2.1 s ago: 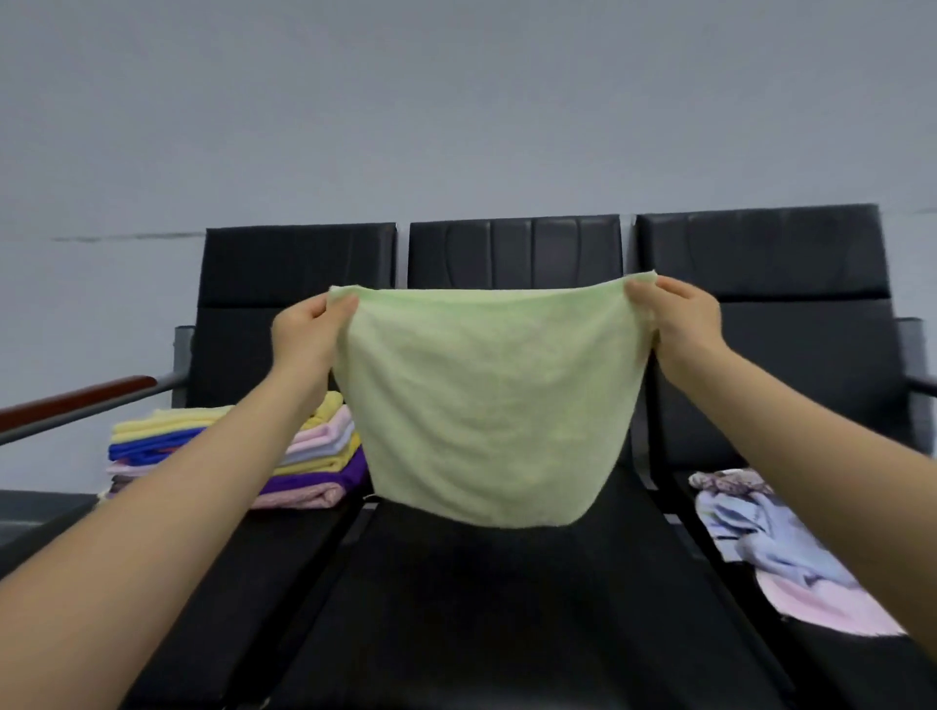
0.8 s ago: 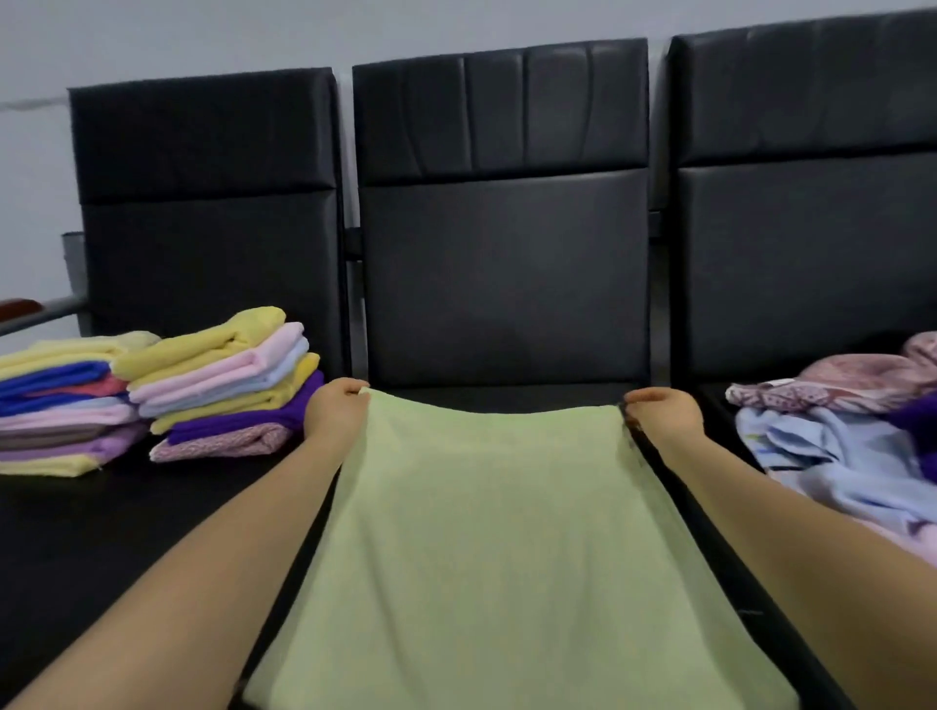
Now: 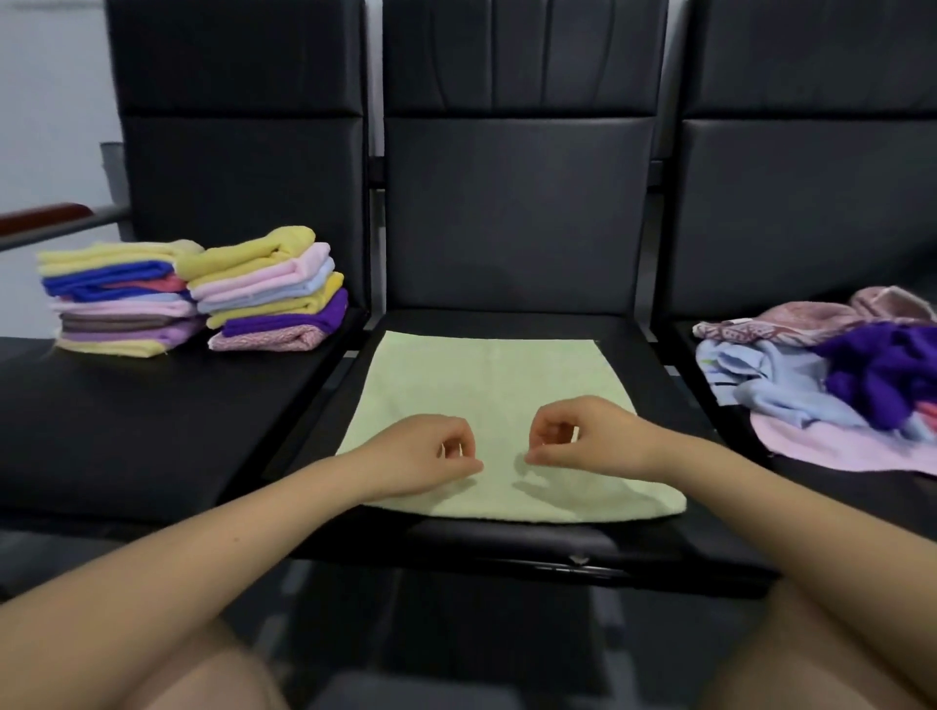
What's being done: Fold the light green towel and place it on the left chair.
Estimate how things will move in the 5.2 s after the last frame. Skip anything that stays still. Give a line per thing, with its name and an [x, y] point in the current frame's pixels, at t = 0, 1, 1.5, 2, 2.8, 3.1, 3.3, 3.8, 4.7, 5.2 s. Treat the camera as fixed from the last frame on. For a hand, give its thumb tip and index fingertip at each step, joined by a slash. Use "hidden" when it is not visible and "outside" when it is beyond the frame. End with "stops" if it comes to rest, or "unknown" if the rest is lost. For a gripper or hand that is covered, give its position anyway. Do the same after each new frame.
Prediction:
light green towel: [498, 417] [498, 405] [502, 459] [508, 438] [495, 434] [448, 427] [450, 441] [443, 423] [387, 387] [251, 385]
left hand: [479, 463]/[468, 463] [404, 409]/[382, 423] [390, 403]/[382, 426] [393, 355]/[389, 345] [382, 382]/[374, 370] [374, 365]/[385, 364] [414, 369]/[416, 388] [429, 359]/[435, 366] [333, 357]/[340, 358] [184, 388]/[175, 383]
right hand: [523, 457]/[537, 456] [622, 394]/[627, 413] [614, 411]/[642, 433] [625, 365]/[631, 358] [588, 377]/[600, 387] [485, 354]/[486, 359] [484, 358]/[479, 364] [527, 376]/[523, 387] [397, 353]/[398, 359] [262, 387]/[272, 390]

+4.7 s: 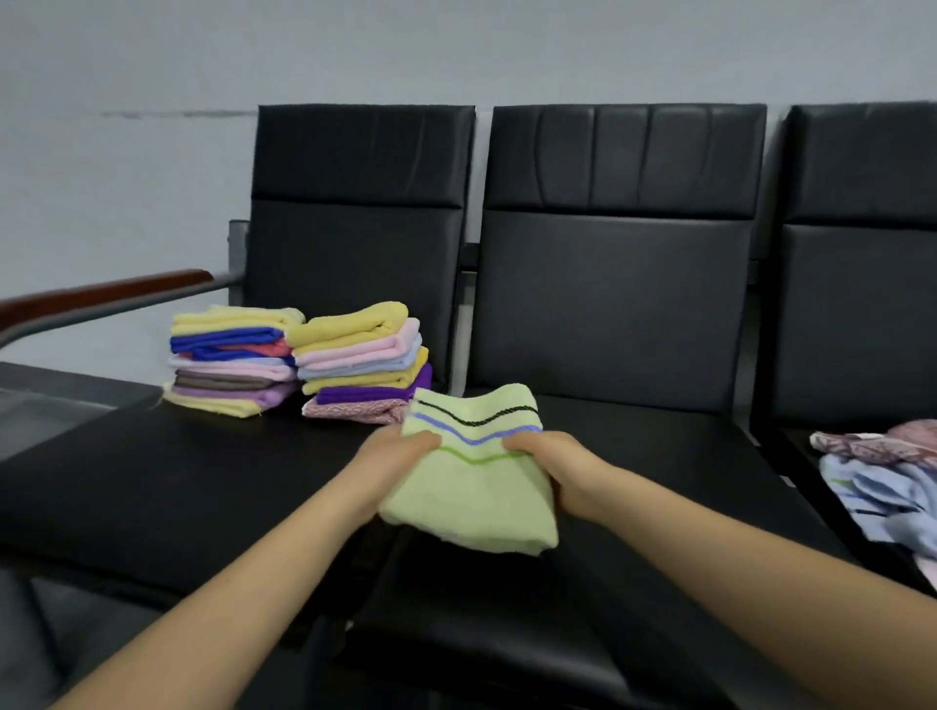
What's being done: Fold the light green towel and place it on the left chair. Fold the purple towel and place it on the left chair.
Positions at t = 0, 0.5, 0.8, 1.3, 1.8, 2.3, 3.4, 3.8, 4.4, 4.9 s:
light green towel: [471, 471] [322, 453] [304, 454] stops
purple towel: outside outside outside outside outside outside [613, 521] [621, 513] [708, 479] [654, 570]
left hand: [436, 440]/[444, 442] [277, 456]/[267, 449] [386, 431]/[384, 443] [780, 503]/[789, 525] outside [836, 354]/[826, 375] [601, 515]/[579, 498] [548, 494]/[551, 493] [494, 337]/[501, 347] [502, 366]/[499, 375]
right hand: [500, 442]/[496, 446] [352, 462]/[361, 466] [461, 436]/[464, 430] [881, 486]/[878, 508] outside outside [649, 498]/[650, 508] [658, 487]/[666, 503] [774, 369]/[746, 382] [724, 404]/[729, 423]

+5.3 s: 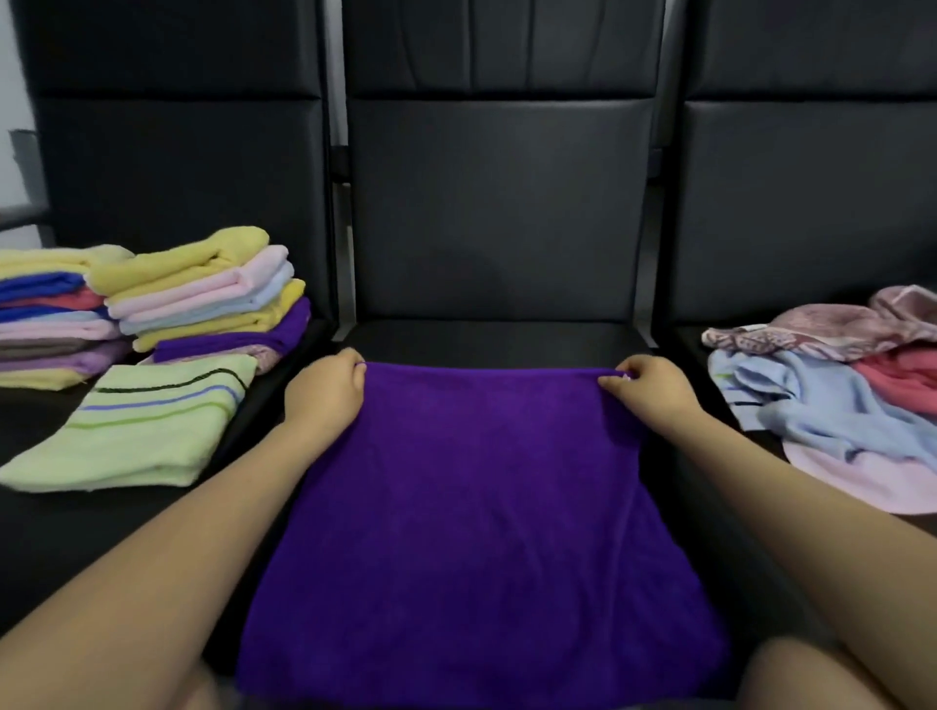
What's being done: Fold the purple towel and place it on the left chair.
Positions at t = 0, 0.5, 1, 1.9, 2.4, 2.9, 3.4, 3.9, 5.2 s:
purple towel: [483, 527] [467, 511] [467, 511] [473, 461] [481, 463] [458, 449] [459, 448] [475, 449] [469, 448]
left hand: [358, 359]/[355, 362] [299, 378]/[293, 365] [389, 475]/[398, 474] [465, 541]/[443, 524] [364, 479]/[387, 477] [321, 416]/[341, 422] [323, 426]/[337, 437] [331, 424]/[344, 442] [328, 397]/[331, 384]
right hand: [601, 378]/[612, 388] [600, 385]/[605, 367] [474, 661]/[482, 601] [471, 470]/[504, 508] [571, 436]/[570, 445] [580, 459]/[584, 422] [579, 457]/[591, 437] [621, 407]/[606, 431] [580, 439]/[607, 444]

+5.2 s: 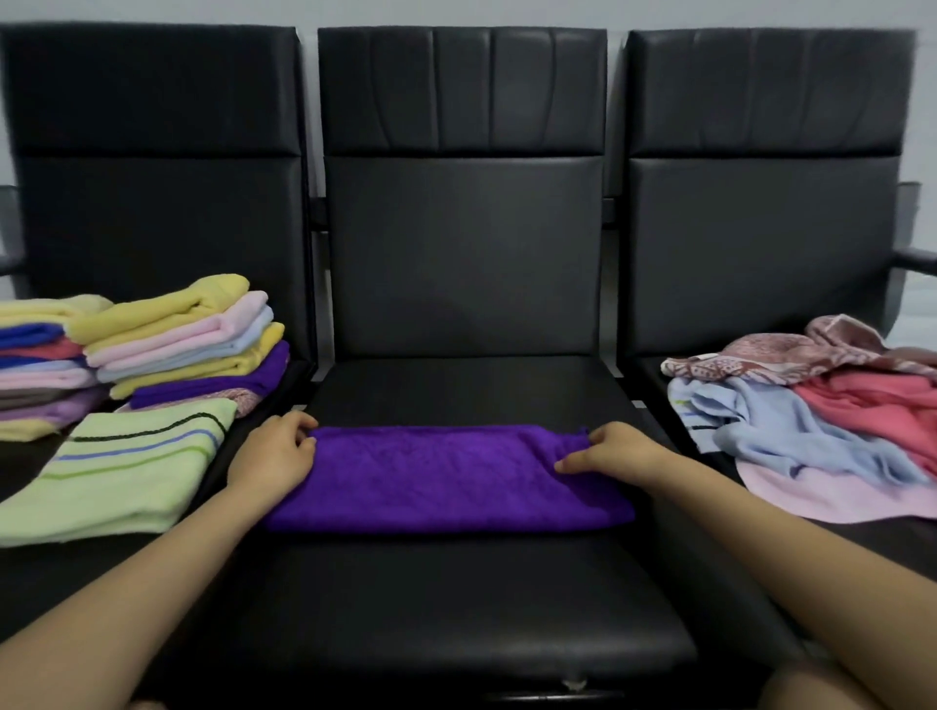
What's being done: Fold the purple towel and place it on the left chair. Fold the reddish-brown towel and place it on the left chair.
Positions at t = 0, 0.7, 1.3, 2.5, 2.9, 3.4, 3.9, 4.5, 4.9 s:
purple towel: [447, 480] [382, 481] [373, 477] [130, 458] [100, 469] stops
reddish-brown patterned towel: [798, 353] [798, 353] [798, 353] [798, 353] [798, 353] [798, 353] [917, 340] [927, 188] [581, 313]
left hand: [308, 437]/[311, 424] [284, 461]/[298, 459] [325, 446]/[306, 458] [119, 451]/[119, 452] [408, 391]/[412, 407] [648, 439]/[649, 445] [749, 396]/[762, 414] [695, 231]/[759, 275] [468, 172]/[477, 164]
right hand: [551, 467]/[577, 472] [402, 409]/[419, 392] [442, 416]/[448, 419] [219, 447]/[217, 457] [451, 405]/[440, 419] [870, 421]/[857, 437] [843, 364]/[853, 384] [870, 136]/[806, 143] [663, 26]/[594, 104]

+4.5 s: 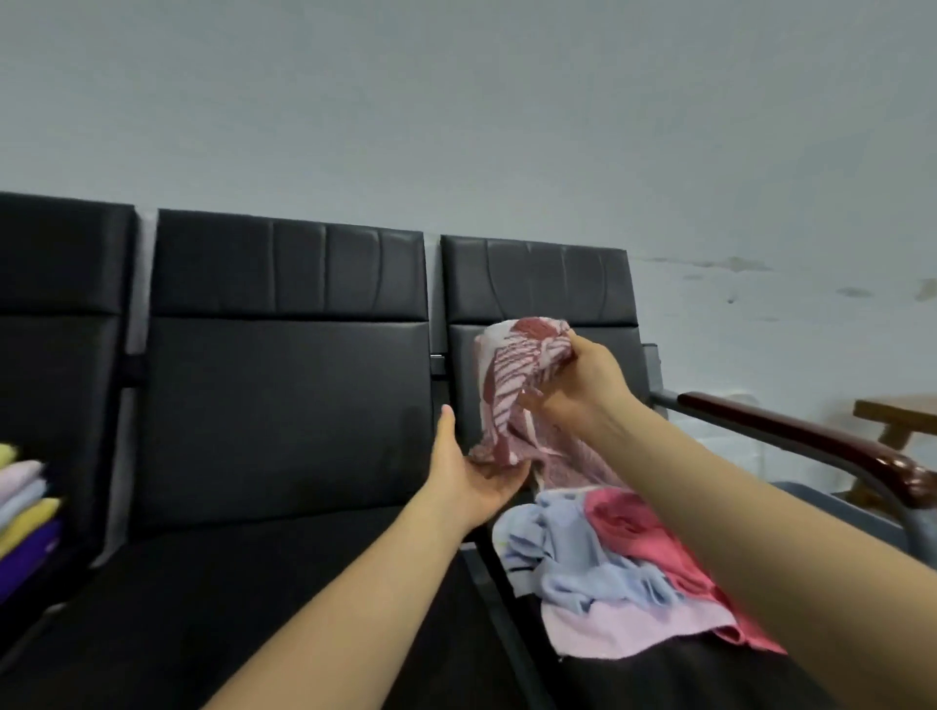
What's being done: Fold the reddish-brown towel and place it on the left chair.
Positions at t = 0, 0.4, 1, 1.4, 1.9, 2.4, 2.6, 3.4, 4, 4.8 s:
reddish-brown patterned towel: [527, 398] [335, 493] outside outside [212, 674] outside outside outside outside outside
left hand: [457, 399]/[515, 432] [246, 355]/[252, 350] [68, 679]/outside [130, 618]/[95, 692] [117, 563]/[146, 563] outside [71, 687]/outside [35, 597]/[57, 589] [123, 564]/[138, 560] [223, 573]/[213, 599]
right hand: [555, 336]/[519, 338] [378, 271]/[346, 312] outside [243, 596]/[271, 624] [264, 548]/[248, 555] outside [301, 642]/[296, 647] [341, 564]/[362, 578] [325, 575]/[329, 578] [263, 594]/[273, 598]

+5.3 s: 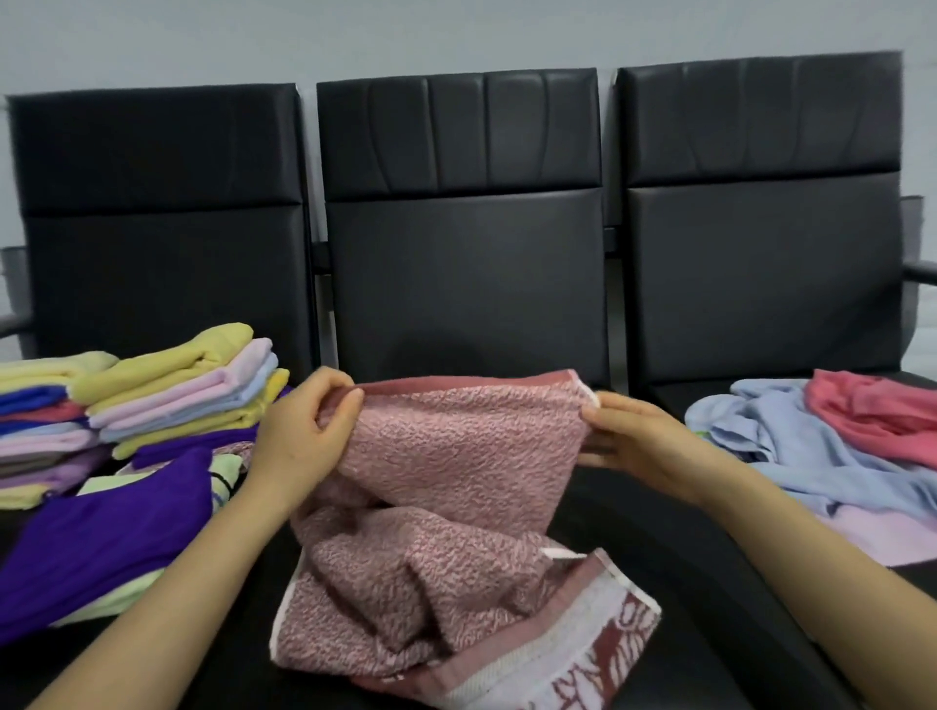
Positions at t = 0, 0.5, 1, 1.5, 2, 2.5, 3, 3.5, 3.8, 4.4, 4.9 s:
reddish-brown patterned towel: [451, 534] [466, 465] [492, 549] [457, 539] [468, 521] [469, 505] [489, 501] [481, 511] [467, 603] [488, 544] [485, 552]
left hand: [360, 391]/[359, 396] [400, 299]/[404, 272] [481, 502]/[481, 519] [453, 685]/[440, 631] [408, 541]/[382, 551] [363, 456]/[347, 484] [403, 470]/[401, 478] [388, 465]/[377, 497] [371, 483]/[351, 520] [420, 439]/[410, 458] [422, 462]/[409, 469]
right hand: [577, 412]/[561, 417] [603, 308]/[612, 297] [556, 502]/[576, 535] [537, 675]/[559, 640] [572, 455]/[600, 452] [574, 487]/[601, 480] [623, 433]/[623, 431] [573, 462]/[579, 469] [609, 458]/[601, 465] [608, 445]/[621, 455] [611, 438]/[629, 448]

